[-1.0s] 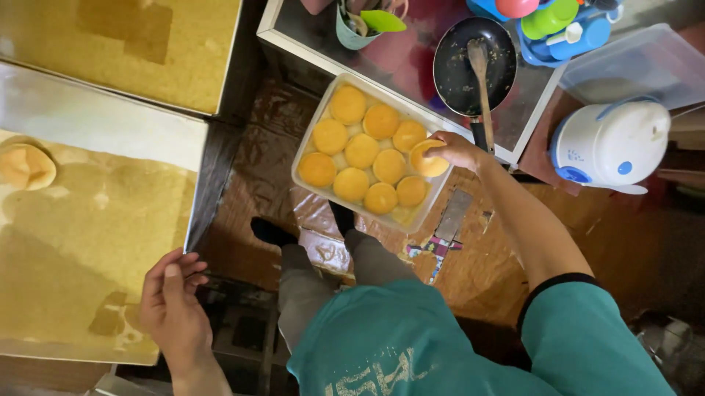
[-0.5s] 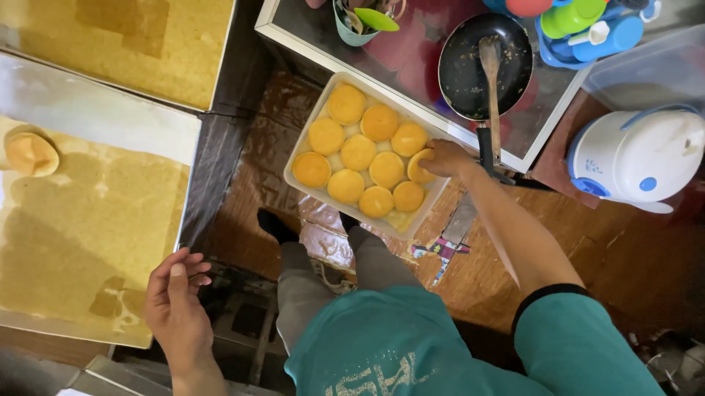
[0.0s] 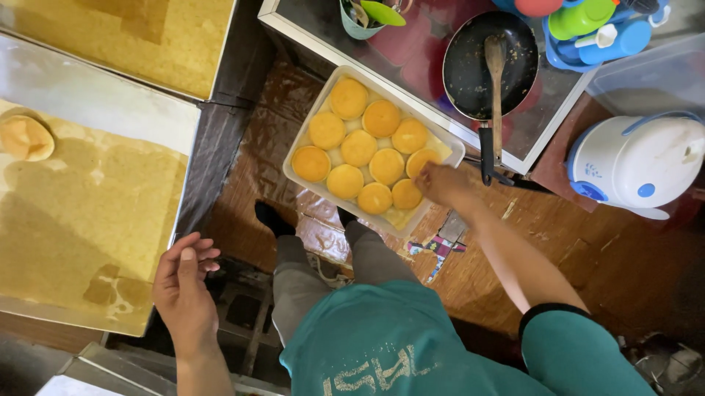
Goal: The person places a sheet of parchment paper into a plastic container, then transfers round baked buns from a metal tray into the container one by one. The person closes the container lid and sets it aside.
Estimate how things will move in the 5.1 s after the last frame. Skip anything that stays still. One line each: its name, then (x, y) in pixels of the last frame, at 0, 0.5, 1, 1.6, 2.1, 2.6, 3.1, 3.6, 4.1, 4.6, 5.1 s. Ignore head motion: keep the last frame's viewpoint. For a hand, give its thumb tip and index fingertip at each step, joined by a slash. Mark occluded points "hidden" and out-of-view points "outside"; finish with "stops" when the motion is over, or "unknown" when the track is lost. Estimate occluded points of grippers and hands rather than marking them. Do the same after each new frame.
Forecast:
round golden bun: (423, 165) (425, 163) (419, 170) (417, 184) stops
translucent plastic container lid: (659, 81) (659, 81) (659, 81) (659, 81) (659, 81) (659, 81) (659, 81) (659, 81) (680, 102) outside (557, 151)
left hand: (187, 250)/(195, 236) (190, 252)/(197, 239) (186, 260)/(195, 245) (157, 291)/(166, 274) (160, 317)/(180, 310) (273, 218)/(285, 213) (314, 199)/(319, 194) (370, 146)/(368, 141) (384, 138)/(380, 134) (386, 132)/(386, 127) (367, 125)/(370, 114)
right hand: (415, 180)/(426, 176) (415, 190)/(426, 181) (427, 164)/(436, 148) (387, 229)/(383, 207) (412, 211)/(415, 194) (469, 212)/(474, 196) (488, 197)/(495, 179) (592, 86)/(611, 71) (630, 80)/(633, 70) outside unknown

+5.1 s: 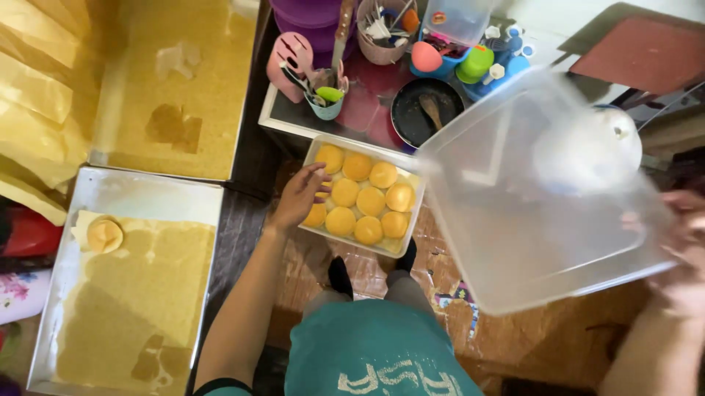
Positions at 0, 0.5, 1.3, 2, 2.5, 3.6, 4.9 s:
translucent plastic container lid: (491, 148) (340, 227) (343, 199) (341, 211) (322, 231) (322, 231) hidden
left hand: (320, 174)/(325, 167) (266, 213)/(271, 211) (273, 184)/(274, 177) (291, 139)/(288, 145) (234, 243)/(235, 246) outside outside

